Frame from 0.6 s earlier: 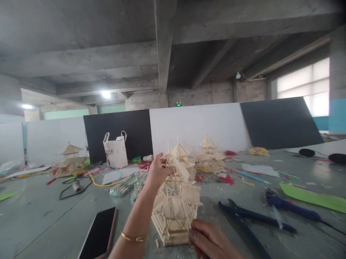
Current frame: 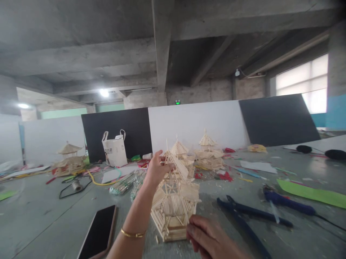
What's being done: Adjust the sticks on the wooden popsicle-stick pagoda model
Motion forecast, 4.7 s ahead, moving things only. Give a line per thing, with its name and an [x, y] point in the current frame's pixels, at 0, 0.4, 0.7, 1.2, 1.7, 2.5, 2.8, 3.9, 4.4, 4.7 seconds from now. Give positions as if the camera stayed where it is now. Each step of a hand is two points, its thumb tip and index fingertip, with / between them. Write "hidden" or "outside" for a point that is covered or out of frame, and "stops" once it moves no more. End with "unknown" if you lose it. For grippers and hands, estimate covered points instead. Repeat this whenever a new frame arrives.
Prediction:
right hand: [186, 224]/[192, 244] [185, 224]/[191, 244] [185, 224]/[191, 243] [184, 223]/[189, 242] [184, 223]/[189, 241] [189, 216]/[194, 231] [188, 190]/[186, 194] [175, 187]/[173, 191] stops

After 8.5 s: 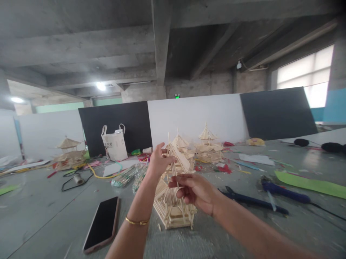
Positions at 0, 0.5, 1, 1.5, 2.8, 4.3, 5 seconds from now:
thin wooden stick: [178, 186] [178, 186] [178, 186] [177, 186] [177, 186] [185, 201] hidden
left hand: [175, 157]/[165, 143] [175, 157]/[165, 143] [175, 157]/[165, 143] [175, 157]/[165, 143] [175, 157]/[165, 143] [171, 151]/[160, 138] [188, 213]/[196, 201]
right hand: [175, 178]/[172, 180] [175, 179]/[172, 180] [175, 179]/[172, 180] [175, 179]/[172, 180] [174, 179]/[172, 180] [179, 188]/[176, 191] [199, 220]/[204, 238]

